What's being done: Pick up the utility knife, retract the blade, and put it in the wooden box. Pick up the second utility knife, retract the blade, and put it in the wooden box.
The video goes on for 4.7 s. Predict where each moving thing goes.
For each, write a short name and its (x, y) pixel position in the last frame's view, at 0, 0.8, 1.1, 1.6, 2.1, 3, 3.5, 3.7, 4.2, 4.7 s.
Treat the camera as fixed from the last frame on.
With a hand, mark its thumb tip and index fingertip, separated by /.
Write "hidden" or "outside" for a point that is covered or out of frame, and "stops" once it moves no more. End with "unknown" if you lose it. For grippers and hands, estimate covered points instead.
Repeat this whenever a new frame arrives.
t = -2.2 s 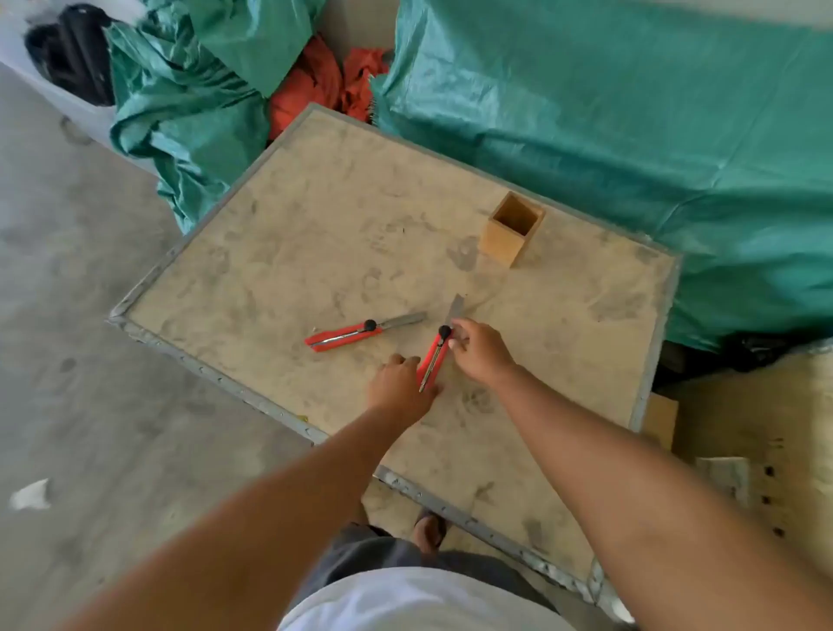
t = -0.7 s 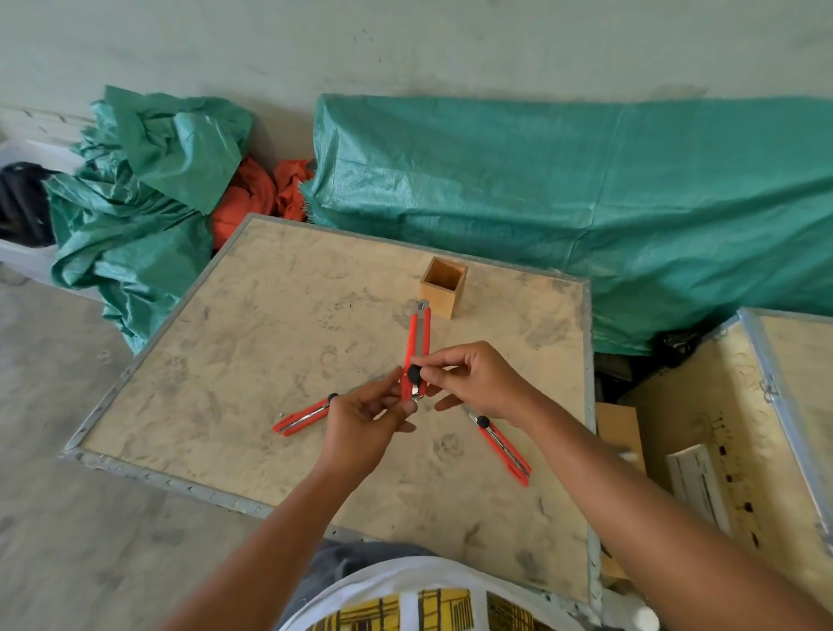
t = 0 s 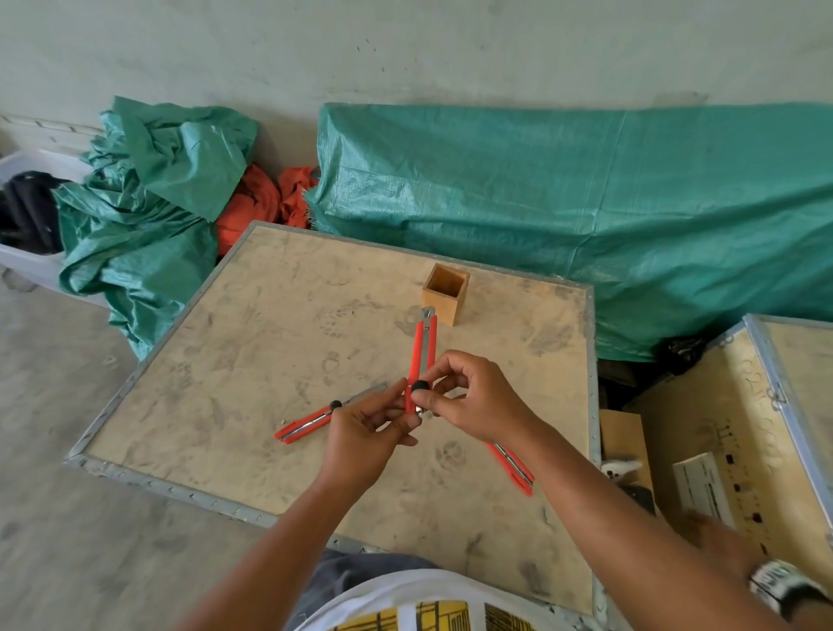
red utility knife: (423, 363) (459, 295) (468, 255) (462, 273) stops
red utility knife: (316, 418) (316, 418) (316, 418) (316, 418) (316, 418) (311, 419) (327, 397) (361, 367) (431, 363) (440, 348)
left hand: (418, 420)/(411, 379) (438, 338)/(444, 304) (450, 287)/(444, 265) (441, 286)/(433, 272) (420, 306)/(408, 295) (291, 445)/(300, 423) (321, 430)/(319, 405) (341, 409)/(346, 379) (419, 418)/(417, 382) (423, 408)/(423, 372)
right hand: (416, 394)/(423, 382) (466, 301)/(461, 285) (474, 261)/(469, 246) (466, 274)/(462, 263) (452, 310)/(451, 298) (331, 415)/(336, 401) (352, 385)/(354, 374) (382, 353)/(384, 338) (440, 357)/(432, 343) (439, 376)/(429, 359)

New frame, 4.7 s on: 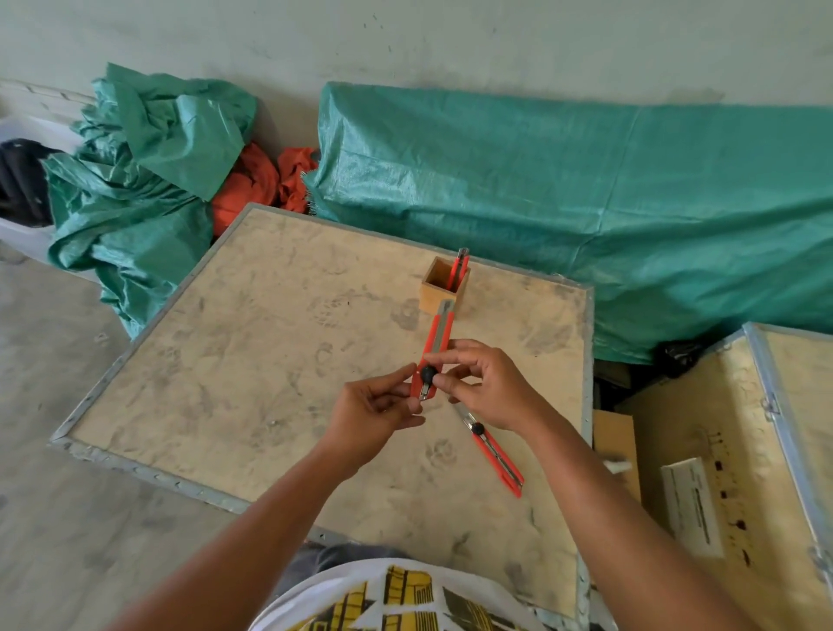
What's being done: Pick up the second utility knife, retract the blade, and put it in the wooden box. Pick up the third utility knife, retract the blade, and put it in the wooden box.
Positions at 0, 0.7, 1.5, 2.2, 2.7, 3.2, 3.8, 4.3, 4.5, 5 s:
red utility knife: (435, 350) (440, 329) (465, 250) (440, 270) stops
red utility knife: (492, 451) (492, 451) (492, 451) (492, 451) (492, 451) (492, 451) (481, 464) (456, 403) (448, 384) (428, 362)
left hand: (415, 410)/(417, 373) (420, 390)/(422, 351) (438, 284)/(439, 262) (430, 288)/(429, 267) (449, 322)/(444, 316) (459, 408)/(466, 397) (459, 418)/(463, 411) (441, 427)/(442, 401) (436, 434)/(438, 401) (415, 412)/(422, 382)
right hand: (433, 378)/(423, 359) (429, 358)/(433, 341) (466, 255)/(465, 239) (455, 272)/(443, 261) (473, 305)/(467, 295) (494, 428)/(483, 420) (477, 444)/(472, 434) (458, 382)/(455, 364) (457, 366)/(457, 351) (431, 396)/(425, 381)

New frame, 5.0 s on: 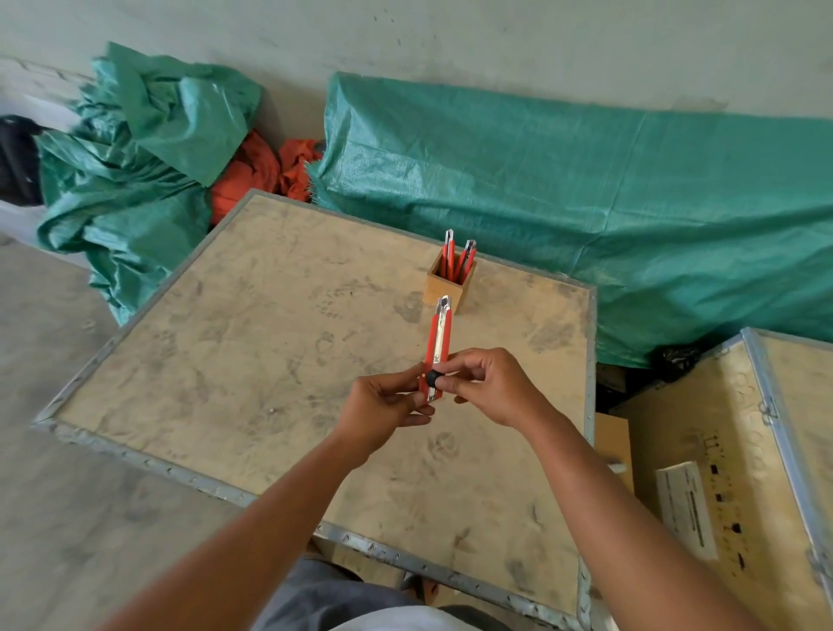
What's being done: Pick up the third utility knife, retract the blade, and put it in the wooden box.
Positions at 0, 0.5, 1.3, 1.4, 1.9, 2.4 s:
red utility knife: (437, 349) (432, 348) (466, 318) (468, 303) (480, 233) (466, 251)
left hand: (424, 399)/(432, 368) (417, 398)/(423, 368) (441, 362)/(448, 336) (443, 345)/(451, 320) (453, 269)/(458, 249) (449, 277)/(438, 255)
right hand: (440, 383)/(434, 369) (431, 381)/(427, 357) (470, 324)/(467, 316) (475, 308)/(474, 294) (481, 244)/(480, 228) (470, 261)/(469, 245)

